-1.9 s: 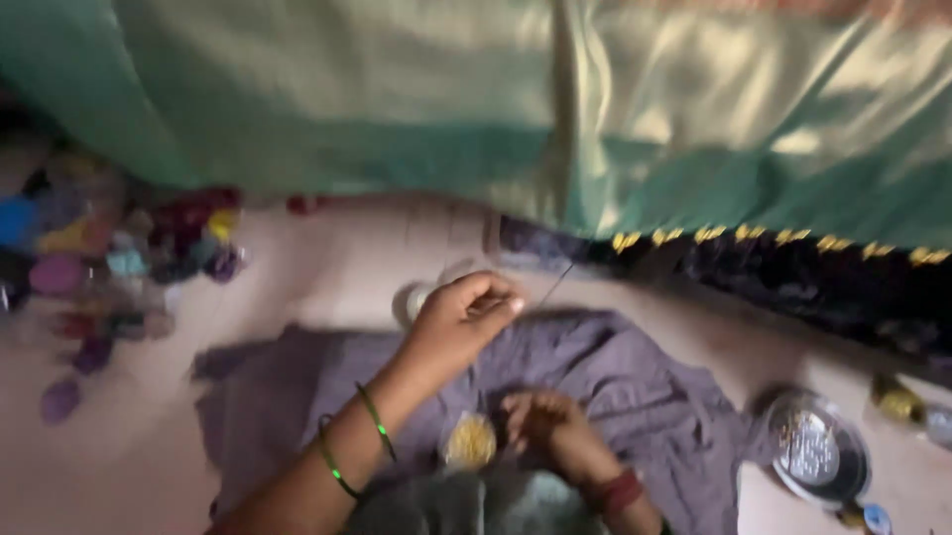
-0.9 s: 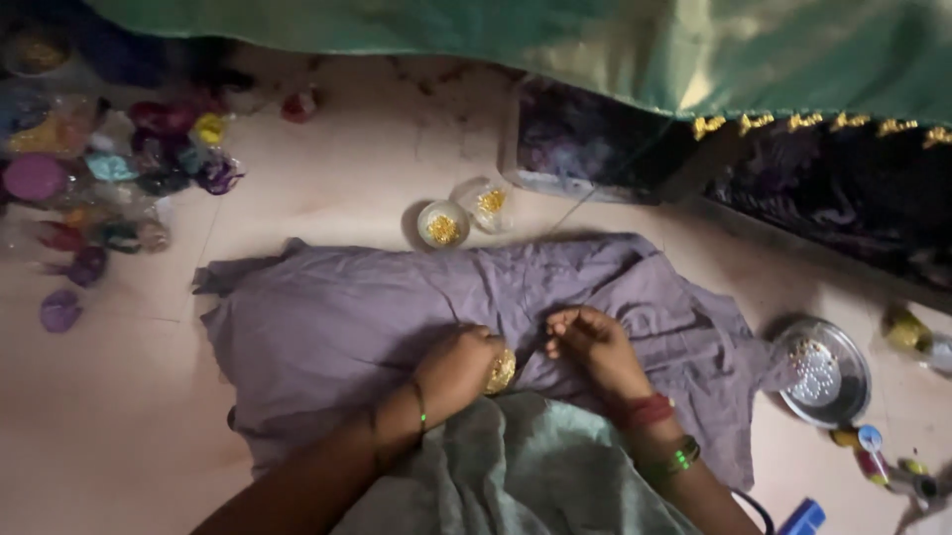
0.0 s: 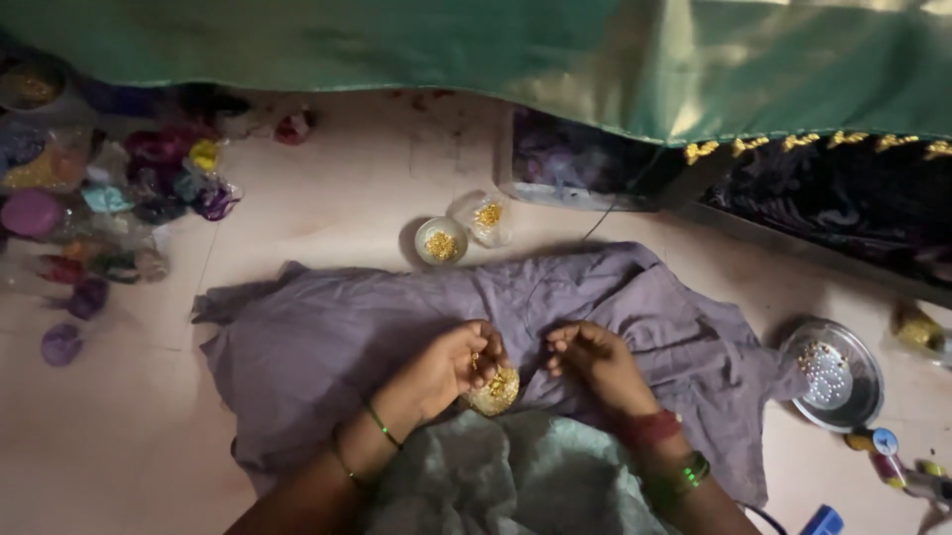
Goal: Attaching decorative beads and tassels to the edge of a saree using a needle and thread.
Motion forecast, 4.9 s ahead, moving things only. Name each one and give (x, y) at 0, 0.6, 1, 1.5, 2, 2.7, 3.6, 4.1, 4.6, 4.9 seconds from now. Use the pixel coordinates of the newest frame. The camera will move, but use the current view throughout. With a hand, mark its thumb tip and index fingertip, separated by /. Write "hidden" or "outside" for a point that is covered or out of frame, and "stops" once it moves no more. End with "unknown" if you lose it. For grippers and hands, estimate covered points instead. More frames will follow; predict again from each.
sewing needle with dark thread: (547, 339) (534, 335) (536, 340) (536, 341) (561, 329) (573, 328) (601, 334) (588, 330) (590, 333) (601, 342)
gold bead ornament: hidden hidden hidden hidden (515, 292) (559, 309) (595, 331) (591, 333) (590, 333) (595, 340)
left hand: (478, 343)/(492, 350) (476, 214)/(477, 216) (480, 220)/(474, 224) (506, 241)/(490, 237) (488, 238)/(502, 257) (512, 246)/(535, 268) (546, 288)/(567, 297) (562, 318)/(561, 311) (570, 325)/(566, 312) (574, 332)/(571, 313)
right hand: (561, 346)/(551, 341) (546, 343)/(541, 338) (548, 348)/(541, 341) (549, 356)/(541, 347) (580, 335)/(570, 327) (590, 351)/(591, 335) (613, 353)/(615, 341) (605, 357)/(612, 341) stops

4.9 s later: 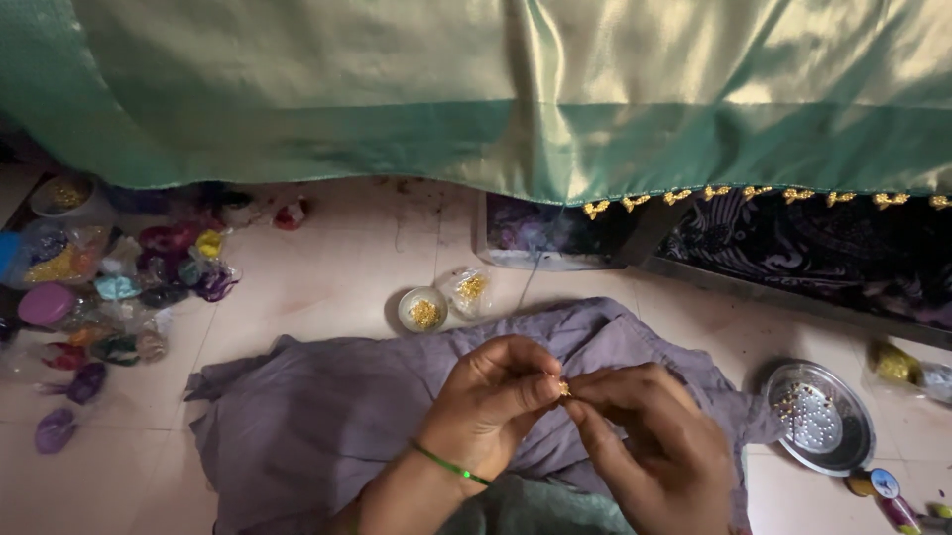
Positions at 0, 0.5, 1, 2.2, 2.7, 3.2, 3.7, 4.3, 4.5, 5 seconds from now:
sewing needle with dark thread: (568, 391) (559, 381) (531, 388) (539, 400) (620, 355) (582, 258) (583, 262) (574, 257) (584, 256) (589, 219)
gold bead ornament: (564, 389) (560, 389) hidden (527, 392) (620, 356) (582, 255) (583, 260) (574, 255) (565, 267) hidden
green and gold silk saree: (491, 92) (491, 92) (491, 92) (491, 92) (491, 92) (497, 91) (488, 95) (493, 93) (476, 87) (472, 86)
left hand: (544, 383)/(541, 364) (545, 388)/(546, 387) (506, 378)/(497, 326) (517, 383)/(516, 316) (503, 269)/(517, 234) (557, 247)/(559, 259) (563, 256)/(568, 269) (557, 240)/(575, 261) (553, 235)/(569, 250) (574, 253)/(575, 247)
right hand: (576, 412)/(581, 387) (579, 402)/(571, 370) (553, 419)/(546, 390) (552, 420)/(553, 399) (635, 378)/(616, 337) (600, 263)/(590, 255) (592, 273)/(588, 256) (586, 268)/(597, 260) (598, 279)/(615, 267) (610, 236)/(613, 222)

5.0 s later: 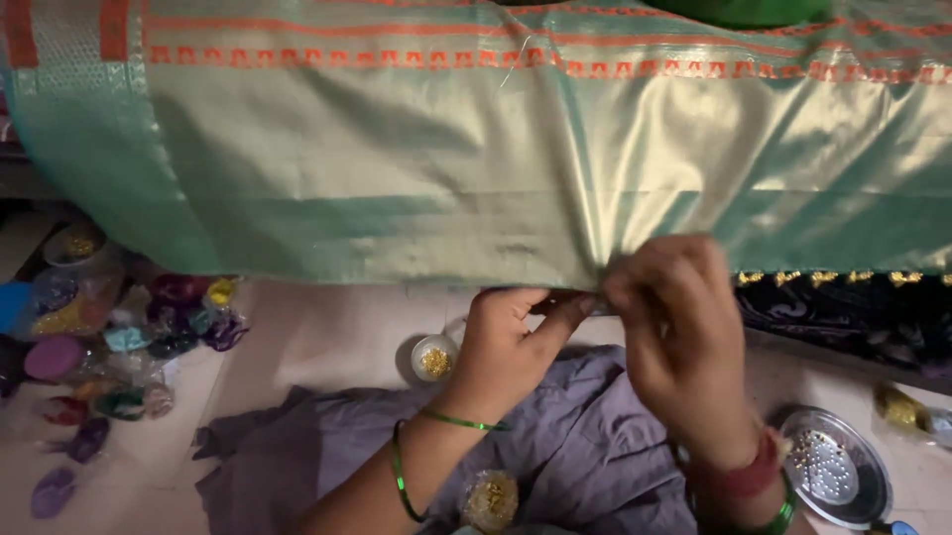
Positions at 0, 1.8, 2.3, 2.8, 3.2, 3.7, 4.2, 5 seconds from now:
sewing needle with dark thread: (604, 273) (505, 494) hidden hidden hidden (569, 381) (571, 307) (577, 304)
gold bead ornament: hidden hidden (554, 287) (572, 292) (572, 289) (591, 298) stops
green and gold silk saree: (491, 146) (472, 148) (472, 148) (483, 149) (501, 146) (508, 146) stops
left hand: (589, 302)/(588, 295) (531, 361)/(526, 348) (548, 304)/(546, 287) (559, 286)/(561, 293) (558, 296)/(554, 296) (560, 281)/(531, 305) (552, 274)/(544, 281) (561, 294)/(565, 302)
right hand: (624, 289)/(628, 277) (514, 506)/(509, 506) unknown

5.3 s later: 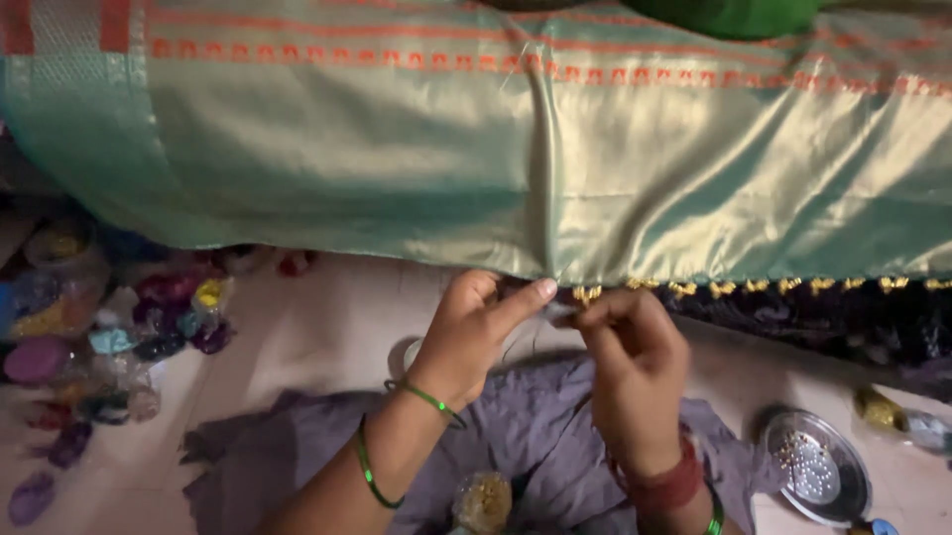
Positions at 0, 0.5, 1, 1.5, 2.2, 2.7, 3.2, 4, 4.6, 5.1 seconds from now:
sewing needle with dark thread: (570, 315) (556, 331) (523, 329) (485, 488) (548, 442) (565, 408) (555, 404) stops
green and gold silk saree: (491, 146) (493, 142) (489, 169) stops
left hand: (547, 289)/(552, 300) (547, 282)/(556, 290) (510, 397)/(521, 397) (519, 291)/(533, 282) (525, 288)/(543, 299) (493, 472)/(492, 476) (488, 472)/(489, 471) (474, 482)/(474, 484) (462, 481)/(476, 469) (470, 489)/(471, 493)
right hand: (585, 320)/(586, 310) (598, 326)/(596, 318) (544, 356)/(526, 317) (491, 504)/(492, 503) (553, 453)/(550, 452) (567, 416)/(564, 419) (557, 409)/(556, 412) stops

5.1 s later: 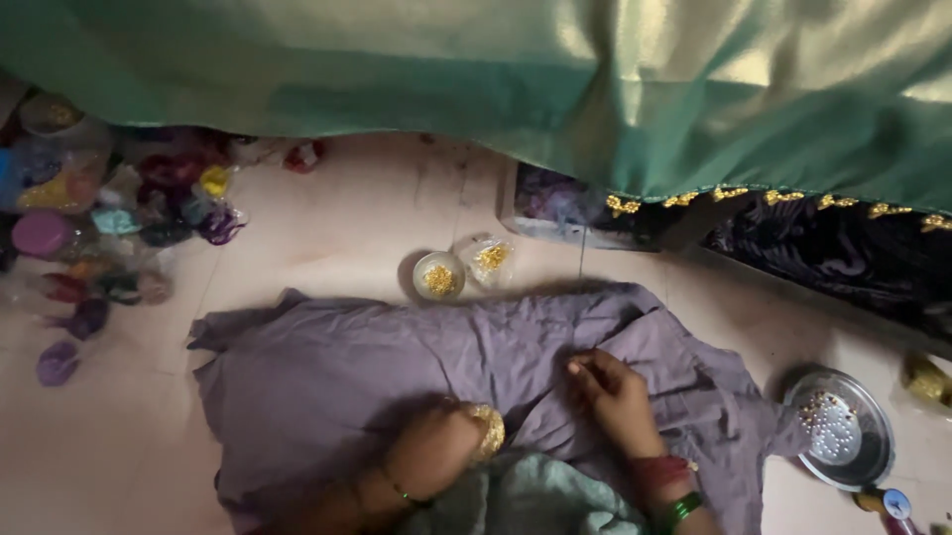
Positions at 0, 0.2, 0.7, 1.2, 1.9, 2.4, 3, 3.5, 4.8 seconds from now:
sewing needle with dark thread: (573, 363) (572, 366) (572, 359) (572, 350) (550, 367) (530, 384) (539, 428) (524, 398) (517, 423)
gold bead ornament: hidden hidden hidden hidden (478, 344) (501, 376) (493, 383) (515, 401) (505, 422)
left hand: (472, 436)/(472, 439) (489, 414)/(488, 409) (481, 253)/(481, 254) (495, 252)/(489, 247) (450, 300)/(456, 331) (462, 334)/(475, 367) (461, 334)/(470, 371) (483, 357)/(498, 391) (496, 369)/(511, 397)
right hand: (574, 369)/(569, 368) (573, 371)/(569, 369) (573, 364)/(568, 367) (573, 353)/(566, 359) (568, 365)/(557, 356) (544, 409)/(547, 394) (575, 439)/(569, 398) (536, 419)/(537, 388) (530, 450)/(527, 421)

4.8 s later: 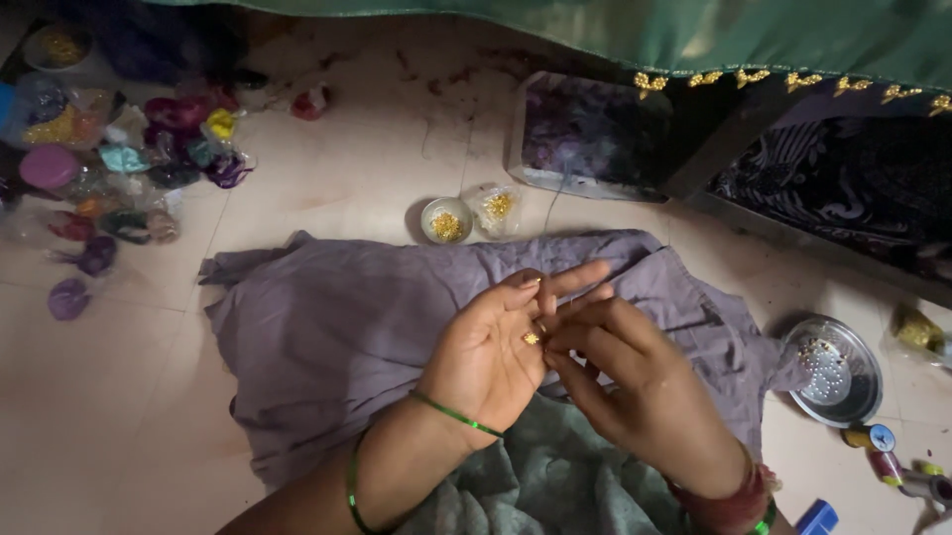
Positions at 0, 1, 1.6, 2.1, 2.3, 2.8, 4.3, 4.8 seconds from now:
sewing needle with dark thread: (541, 340) (593, 326) (585, 355) (585, 346) (649, 300) (672, 309) (651, 337) (640, 338)
gold bead ornament: (531, 337) (571, 325) (576, 350) (579, 349) (580, 361) hidden hidden hidden
left hand: (524, 286)/(540, 311) (548, 323)/(563, 329) (556, 346)/(569, 338) (560, 339)/(569, 341) (564, 356)/(574, 362) (425, 229)/(417, 237) (460, 254)/(460, 241) (508, 364)/(494, 351)
right hand: (553, 365)/(552, 337) (611, 342)/(599, 321) (597, 372)/(600, 342) (600, 359)/(606, 343) (657, 314)/(660, 295) (687, 320)/(693, 307) (677, 343)/(692, 337) (661, 345)/(653, 336)

